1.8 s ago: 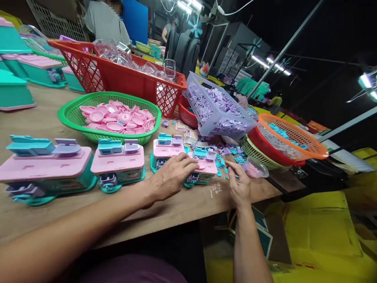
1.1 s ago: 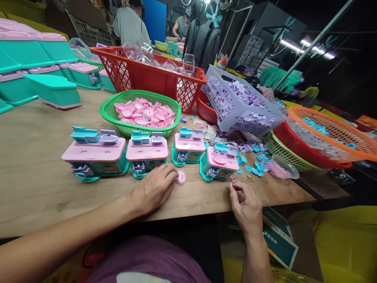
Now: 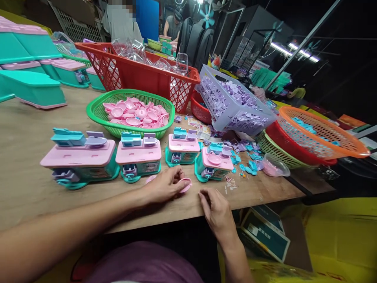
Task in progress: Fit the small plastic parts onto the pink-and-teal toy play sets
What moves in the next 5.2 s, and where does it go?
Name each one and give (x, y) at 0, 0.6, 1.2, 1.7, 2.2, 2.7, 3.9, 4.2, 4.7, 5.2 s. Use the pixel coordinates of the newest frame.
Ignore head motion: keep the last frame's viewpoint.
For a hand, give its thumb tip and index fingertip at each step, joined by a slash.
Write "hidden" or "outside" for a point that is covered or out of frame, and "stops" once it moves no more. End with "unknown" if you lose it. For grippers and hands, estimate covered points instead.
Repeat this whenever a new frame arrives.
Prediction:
pink toy pan: (185, 185) (185, 190) (185, 190) (184, 189) (185, 188) (183, 185) (179, 152) (178, 144) stops
pink toy pan: (150, 180) (150, 180) (150, 180) (150, 180) (150, 180) (150, 180) (150, 180) (153, 186) (164, 190) (176, 199)
left hand: (192, 181)/(183, 183) (193, 184)/(187, 185) (189, 185)/(185, 187) (185, 186)/(183, 187) (184, 187)/(184, 186) (184, 185)/(185, 185) (170, 148)/(178, 145) (151, 188)/(152, 185) (165, 192)/(168, 185) (177, 191)/(179, 193)
right hand: (202, 195)/(200, 194) (198, 191)/(196, 186) (192, 190)/(191, 187) (190, 190)/(190, 189) (191, 190)/(191, 190) (189, 190)/(189, 187) (183, 153)/(178, 146) (231, 184)/(231, 178) (224, 184)/(226, 176) (218, 191)/(219, 192)

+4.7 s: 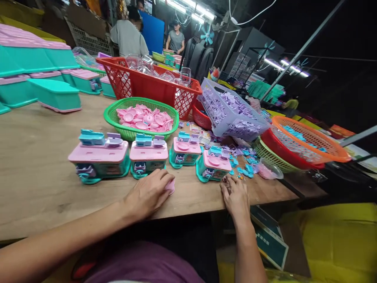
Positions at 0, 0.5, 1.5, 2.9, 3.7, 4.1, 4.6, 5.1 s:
pink toy pan: (170, 186) (180, 195) (174, 197) (178, 194) (152, 169) (148, 163) (144, 156) (140, 150)
left hand: (171, 188)/(174, 183) (182, 188)/(183, 190) (176, 194)/(175, 198) (176, 193)/(177, 196) (154, 165)/(154, 169) (128, 155)/(141, 151) (135, 156)/(140, 157) (158, 181)/(171, 174)
right hand: (223, 184)/(225, 177) (218, 189)/(219, 191) (198, 194)/(196, 195) (183, 197)/(183, 198) (158, 181)/(151, 174) (145, 156)/(141, 154) (143, 158)/(140, 155) (236, 185)/(234, 177)

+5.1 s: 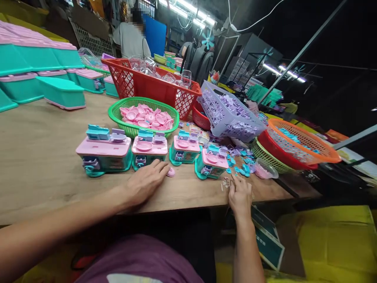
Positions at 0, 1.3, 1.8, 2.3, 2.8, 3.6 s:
pink toy pan: (170, 172) (174, 176) (174, 180) (174, 180) (174, 180) (108, 146)
left hand: (160, 175)/(172, 169) (179, 172)/(179, 180) (173, 179)/(175, 185) (170, 182)/(173, 183) (172, 184)/(172, 186) (74, 130)/(80, 143)
right hand: (234, 182)/(232, 175) (179, 180)/(176, 176) (175, 185)/(171, 181) (173, 186)/(168, 183) (172, 185)/(169, 183) (104, 153)/(105, 151)

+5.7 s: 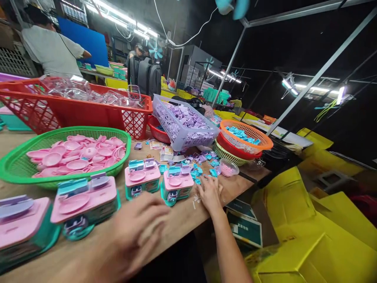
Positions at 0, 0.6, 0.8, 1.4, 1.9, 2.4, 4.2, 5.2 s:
small blue round cap: hidden (189, 188) (185, 185) (178, 195) (177, 197) (178, 196) (173, 196) (176, 196)
left hand: (167, 228)/(178, 218) (197, 182)/(200, 191) (192, 180)/(194, 188) (178, 186)/(187, 196) (179, 188)/(181, 202) (179, 185)/(182, 196) unknown
right hand: (200, 184)/(200, 177) (199, 185)/(196, 180) (198, 165)/(197, 163) (200, 164)/(200, 164) (184, 199)/(180, 190) (184, 200)/(183, 196) (177, 200)/(175, 194) (184, 202)/(179, 194)

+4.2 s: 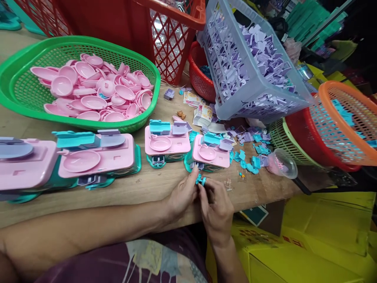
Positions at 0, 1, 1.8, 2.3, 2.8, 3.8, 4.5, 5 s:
small blue round cap: (199, 179) (203, 181) (230, 155) (227, 153) (229, 157) (226, 155) stops
small blue round cap: hidden hidden hidden hidden hidden hidden (206, 192) (188, 188)
small blue connector piece: hidden hidden hidden hidden hidden (250, 180) (219, 191) (206, 183)
right hand: (203, 188)/(203, 181) (211, 193)/(206, 181) (240, 158)/(238, 155) (233, 164)/(227, 159) (237, 167)/(235, 159) (249, 182)/(249, 176) (223, 191)/(220, 186) (211, 187)/(209, 182)

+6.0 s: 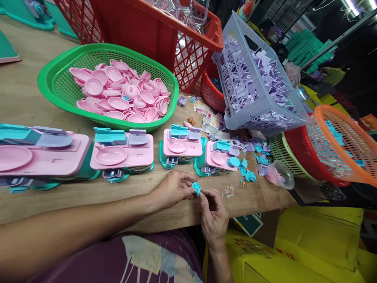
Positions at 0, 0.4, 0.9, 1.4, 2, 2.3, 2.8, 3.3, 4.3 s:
small blue round cap: (196, 188) (197, 188) (197, 187) (206, 186) (199, 146) (196, 144) hidden hidden (176, 138)
small blue connector piece: (199, 192) (200, 191) (198, 191) (207, 194) hidden hidden hidden hidden hidden
left hand: (200, 191)/(199, 185) (198, 190)/(200, 186) (197, 188)/(199, 188) (205, 193)/(207, 187) (182, 142)/(189, 133) (183, 143)/(188, 136) (183, 147)/(190, 141) (203, 160)/(214, 151) (227, 183)/(234, 172)
right hand: (204, 197)/(203, 193) (204, 196)/(203, 193) (202, 196)/(201, 192) (213, 195)/(208, 187) (193, 153)/(196, 142) (195, 151)/(197, 143) (196, 157)/(193, 143) (255, 172)/(257, 163) (248, 168)/(251, 167)

